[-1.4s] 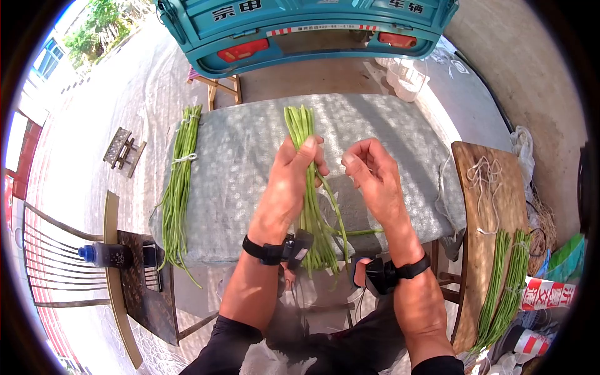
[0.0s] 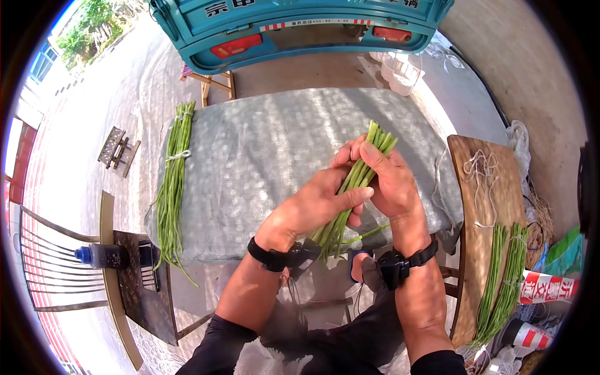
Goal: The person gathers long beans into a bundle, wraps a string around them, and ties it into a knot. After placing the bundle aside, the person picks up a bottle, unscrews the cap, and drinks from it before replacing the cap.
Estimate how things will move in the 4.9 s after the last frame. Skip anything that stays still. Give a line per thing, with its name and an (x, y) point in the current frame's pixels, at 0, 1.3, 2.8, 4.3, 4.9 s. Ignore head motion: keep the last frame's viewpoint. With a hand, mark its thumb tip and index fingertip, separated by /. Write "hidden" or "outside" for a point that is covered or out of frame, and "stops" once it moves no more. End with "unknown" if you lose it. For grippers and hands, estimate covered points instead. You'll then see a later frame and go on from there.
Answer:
bundle of long green beans: (352, 187) (354, 199) (273, 185) (296, 196) (311, 193)
left hand: (368, 194)/(364, 199) (370, 188)/(374, 177) (239, 120)/(262, 126) (273, 134)/(296, 157) (297, 134)/(317, 157)
right hand: (367, 142)/(355, 157) (367, 152)/(352, 169) (296, 249)/(305, 233) (319, 214)/(314, 208) (433, 159)/(432, 148)

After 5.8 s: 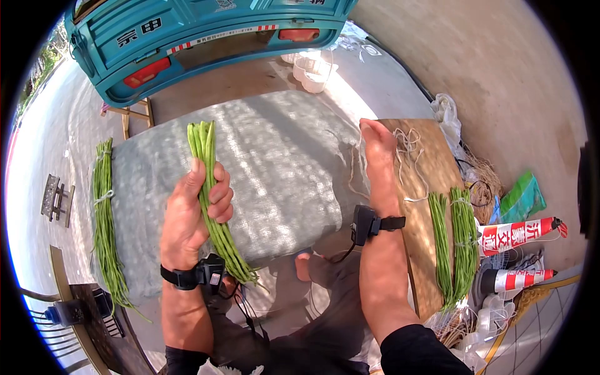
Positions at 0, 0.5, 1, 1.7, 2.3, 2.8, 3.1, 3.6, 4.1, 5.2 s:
bundle of long green beans: (212, 206) (223, 205) (227, 207) (234, 208) (237, 207) (237, 209) (225, 206) (271, 218) (260, 218) (254, 217)
white string: (361, 150) (317, 121) (245, 174) (247, 173) (249, 172) (254, 171) (253, 168) (280, 186) (262, 199) (266, 204)
left hand: (193, 158)/(218, 176) (214, 161)/(237, 180) (223, 165)/(244, 186) (226, 167)/(251, 191) (222, 161)/(254, 191) (237, 171)/(254, 194) (219, 166)/(243, 196) (286, 215)/(280, 239) (281, 207)/(274, 224) (256, 203)/(261, 234)
right hand: (365, 128)/(362, 123) (323, 125)/(324, 126) (260, 169)/(259, 161) (255, 170)/(258, 166) (257, 170)/(262, 167) (265, 172)/(269, 167) (276, 168)/(275, 165) (279, 167)/(285, 165) (260, 184)/(269, 181) (271, 185)/(273, 185)

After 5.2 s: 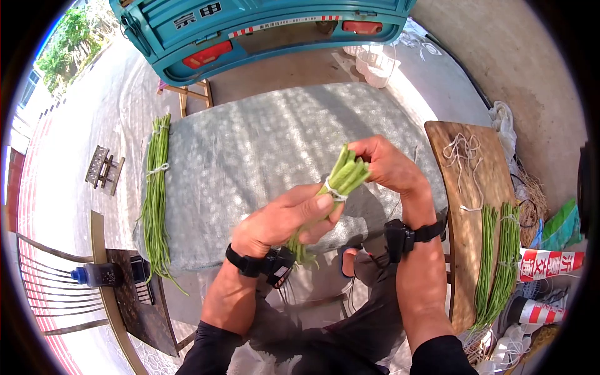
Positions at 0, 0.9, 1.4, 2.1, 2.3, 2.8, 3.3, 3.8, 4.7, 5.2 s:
bundle of long green beans: (323, 204) (319, 204) (311, 194) (304, 195) (303, 194) (294, 197) (291, 197) (293, 204) stops
white string: (335, 193) (331, 165) (319, 158) (308, 157) (306, 156) (295, 153) (286, 154) (285, 157) (282, 164) (284, 158)
left hand: (330, 191)/(327, 223) (328, 171)/(338, 193) (299, 150)/(333, 167) (290, 147)/(320, 163) (290, 147)/(319, 162) (279, 147)/(301, 160) (273, 146)/(291, 157) (273, 155)/(271, 156) (276, 170)/(270, 167) (276, 160)/(274, 157)
right hand: (341, 174)/(341, 175) (341, 163)/(351, 163) (334, 161)/(340, 162) (325, 158)/(329, 159) (322, 157)/(324, 156) (310, 154)/(314, 153) (297, 153)/(300, 155) (295, 158)/(297, 158) (291, 160)/(295, 161) (286, 150)/(288, 154)

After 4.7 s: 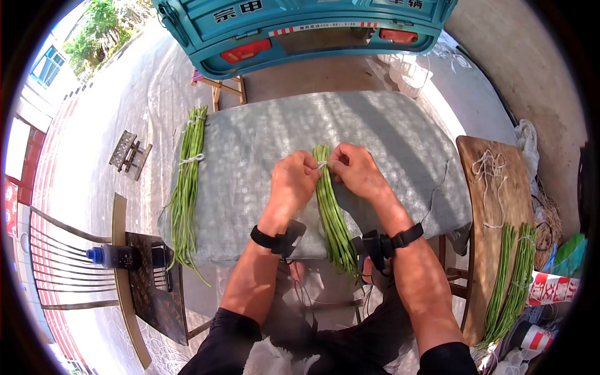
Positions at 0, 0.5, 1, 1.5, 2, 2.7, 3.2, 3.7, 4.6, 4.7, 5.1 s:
left hand: (316, 171)/(310, 167) (318, 161)/(316, 158) (317, 157)/(316, 150) (316, 156)/(314, 154) (314, 154)/(310, 158) (313, 156)/(312, 161) (313, 163)/(310, 162) (312, 161)/(310, 157) (317, 163)/(318, 156) stops

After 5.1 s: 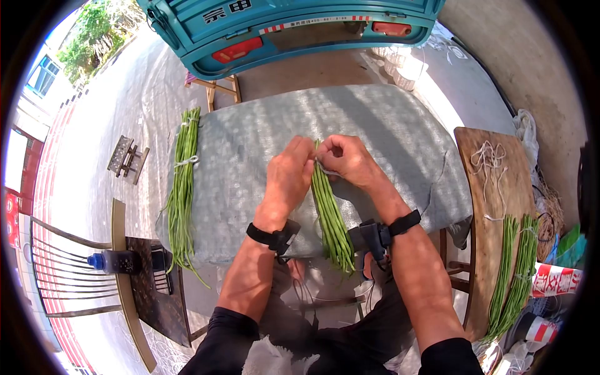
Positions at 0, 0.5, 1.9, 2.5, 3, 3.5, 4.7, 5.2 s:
bundle of long green beans: (328, 208) (328, 208) (329, 209) (336, 198) (369, 179) (388, 174) (387, 164) (371, 174)
white string: (322, 167) (320, 164) (317, 164) (334, 157) (398, 111) (428, 103) (421, 101) (397, 104)
left hand: (309, 161)/(309, 154) (307, 161)/(307, 157) (300, 166)/(302, 160) (301, 160)/(306, 152) (347, 169)/(376, 181) (375, 200)/(388, 192) (396, 212)/(386, 165) (382, 198)/(381, 203)
right hand: (320, 156)/(322, 159) (325, 154)/(329, 158) (317, 176)/(337, 172) (319, 176)/(318, 167) (383, 120)/(378, 120) (419, 112)/(407, 104) (398, 119)/(399, 99) (385, 111)/(362, 118)

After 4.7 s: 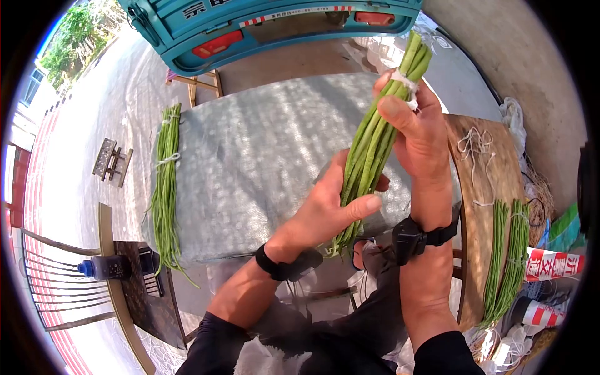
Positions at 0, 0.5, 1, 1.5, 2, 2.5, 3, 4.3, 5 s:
bundle of long green beans: (371, 150) (355, 160) (359, 165) (368, 166) (372, 160) (325, 172) (326, 176) (329, 177) (333, 180)
white string: (405, 82) (380, 87) (382, 86) (400, 86) (400, 91) (331, 100) (333, 104) stops
white string: (432, 149) (432, 149) (432, 149) (432, 149) (432, 149) (432, 149) (420, 175) (348, 161) (344, 163)
left hand: (383, 200)/(370, 152) (367, 185)/(367, 191) (369, 193)/(369, 183) (369, 191)/(377, 193) (368, 185)/(375, 197) (328, 161)/(336, 177) (330, 158)/(337, 174) (333, 161)/(342, 165) (337, 166)/(325, 178)
right hand: (381, 101)/(382, 82) (367, 94)/(343, 104) (356, 92)/(355, 114) (380, 86)/(374, 106) (379, 90)/(374, 108) (399, 109)/(398, 116) (421, 164)/(435, 174) (361, 152)/(363, 152) (348, 156)/(353, 163)

